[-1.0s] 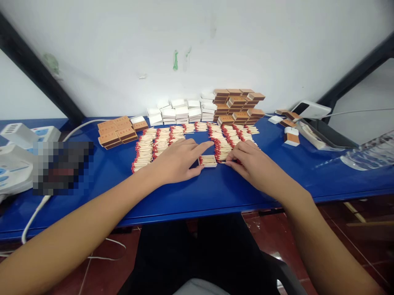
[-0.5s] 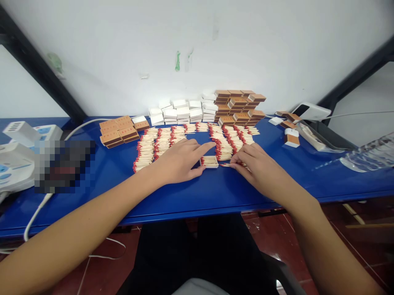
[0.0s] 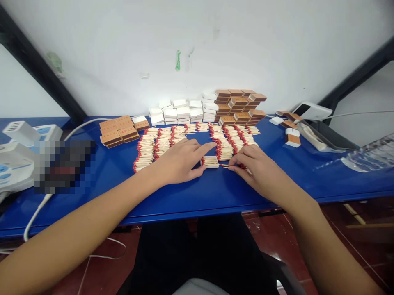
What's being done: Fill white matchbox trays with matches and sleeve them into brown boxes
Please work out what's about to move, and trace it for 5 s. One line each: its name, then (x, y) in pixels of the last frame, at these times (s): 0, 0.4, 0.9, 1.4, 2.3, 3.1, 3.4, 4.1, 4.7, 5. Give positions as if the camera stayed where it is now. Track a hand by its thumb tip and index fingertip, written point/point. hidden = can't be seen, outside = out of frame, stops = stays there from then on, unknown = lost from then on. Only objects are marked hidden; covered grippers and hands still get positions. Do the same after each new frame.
red-tipped match: (228, 166) (228, 166) (216, 158) hidden hidden hidden hidden hidden hidden hidden
red-tipped match: hidden hidden hidden (226, 163) (225, 162) (218, 163) (213, 164) hidden hidden hidden
right hand: (230, 165)/(231, 169) (230, 164)/(232, 168) (219, 158)/(220, 162) (228, 162)/(224, 162) (227, 160)/(228, 165) (220, 162)/(221, 165) (217, 163)/(219, 167) (228, 157)/(227, 160) (228, 160)/(229, 164) (217, 157)/(216, 163)

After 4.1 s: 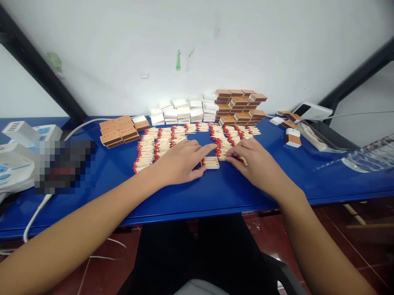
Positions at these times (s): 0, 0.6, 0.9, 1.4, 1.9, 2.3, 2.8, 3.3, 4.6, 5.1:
left hand: (203, 165)/(214, 147) (203, 165)/(214, 146) (203, 165)/(216, 146) (203, 165)/(215, 147) (204, 165)/(215, 147) (203, 165)/(214, 146) (203, 165)/(214, 146) (203, 165)/(214, 145) (205, 165)/(202, 165) (207, 166)/(205, 161)
right hand: (228, 157)/(228, 160) (229, 160)/(230, 164) (218, 158)/(217, 163) (216, 158)/(215, 163) (223, 156)/(222, 161) (227, 163)/(229, 168) (226, 159)/(228, 164) (211, 155)/(211, 160) (228, 157)/(227, 161) (225, 158)/(226, 162)

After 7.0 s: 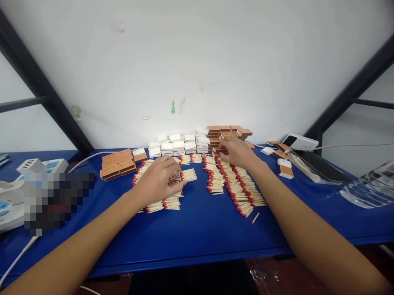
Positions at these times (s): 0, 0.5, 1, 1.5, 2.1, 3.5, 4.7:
white matchbox tray full of matches: (188, 175) (173, 161) (177, 164) (179, 165) (178, 164) (176, 165) (179, 166)
brown matchbox sleeve: (227, 136) (192, 173) (192, 168) (192, 164) (192, 161) (181, 165) (184, 166)
left hand: (185, 180)/(181, 174) (171, 165)/(166, 162) (176, 171)/(168, 167) (176, 173)/(171, 168) (175, 171)/(170, 166) (183, 160)/(185, 162) (183, 156)/(192, 169)
right hand: (222, 151)/(220, 151) (196, 175)/(197, 175) (193, 176)/(196, 168) (193, 171)/(194, 163) (191, 168)/(191, 159) (179, 172)/(183, 161) (179, 176)/(183, 165)

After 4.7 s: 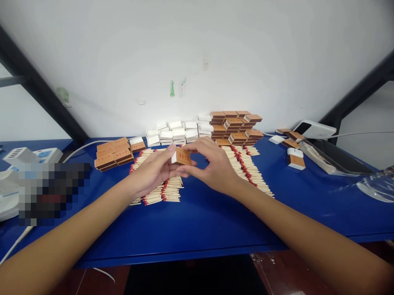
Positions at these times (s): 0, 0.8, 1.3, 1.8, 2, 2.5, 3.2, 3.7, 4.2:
white matchbox tray full of matches: (178, 157) (180, 156) (173, 150) hidden hidden hidden hidden hidden hidden
brown matchbox sleeve: (183, 157) (185, 156) (178, 149) (135, 141) (137, 143) (136, 142) (136, 142) stops
left hand: (182, 145)/(192, 159) (182, 149)/(190, 153) (178, 154)/(176, 139) (136, 140)/(133, 137) (138, 143)/(133, 140) (143, 148)/(136, 139) (139, 150)/(138, 138) (140, 136)/(132, 138) (147, 134)/(134, 134)
right hand: (177, 167)/(182, 155) (178, 166)/(180, 155) (187, 157)/(181, 138) (195, 150)/(187, 145) (195, 149)/(189, 148) (194, 149)/(190, 153) (195, 149)/(190, 153) (197, 146)/(192, 151) (205, 139)/(199, 144)

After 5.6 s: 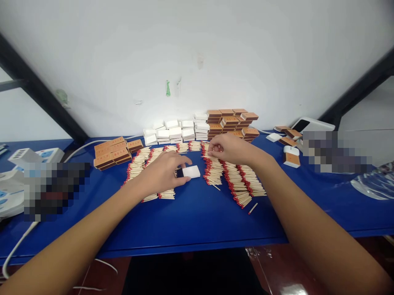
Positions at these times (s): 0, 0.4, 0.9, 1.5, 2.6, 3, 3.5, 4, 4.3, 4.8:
white matchbox tray: (191, 171) (191, 174) (192, 176) stops
red-tipped match: (216, 187) (215, 188) (216, 185) (195, 174) (196, 180) (195, 182) hidden hidden hidden hidden
red-tipped match: hidden hidden hidden hidden hidden hidden hidden (213, 184) (208, 183) (194, 180)
left hand: (187, 178)/(191, 166) (188, 180)/(193, 167) (188, 182)/(195, 167) (189, 183)/(200, 158) (188, 182)/(202, 159) stops
right hand: (209, 154)/(214, 157) (215, 189)/(219, 188) (220, 185)/(222, 187) (198, 178)/(202, 178) (197, 182)/(200, 182) (201, 178)/(204, 181) (215, 189)/(217, 190) (214, 185)/(216, 188) (211, 183)/(216, 186) (197, 179)/(197, 181)

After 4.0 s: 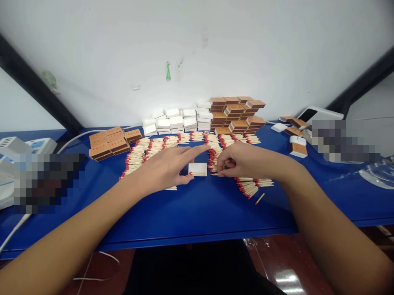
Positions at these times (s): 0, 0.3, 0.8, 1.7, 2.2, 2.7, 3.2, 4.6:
white matchbox tray: (198, 170) (196, 168) (195, 169) (195, 168) (191, 164) (191, 165) (193, 168) (191, 163)
red-tipped match: (217, 175) (213, 173) (197, 171) hidden hidden hidden hidden hidden
left hand: (190, 173)/(208, 149) (188, 173)/(205, 149) (189, 172)/(208, 148) (186, 173)/(206, 144) (185, 171)/(200, 142) (185, 172)/(200, 144) (186, 175)/(202, 147) (185, 169)/(199, 139)
right hand: (219, 176)/(220, 179) (215, 174)/(221, 176) (201, 170)/(200, 172) (202, 165)/(205, 167) (215, 173)/(219, 175) (218, 174)/(221, 177) (215, 176)/(219, 179) (216, 172)/(220, 175)

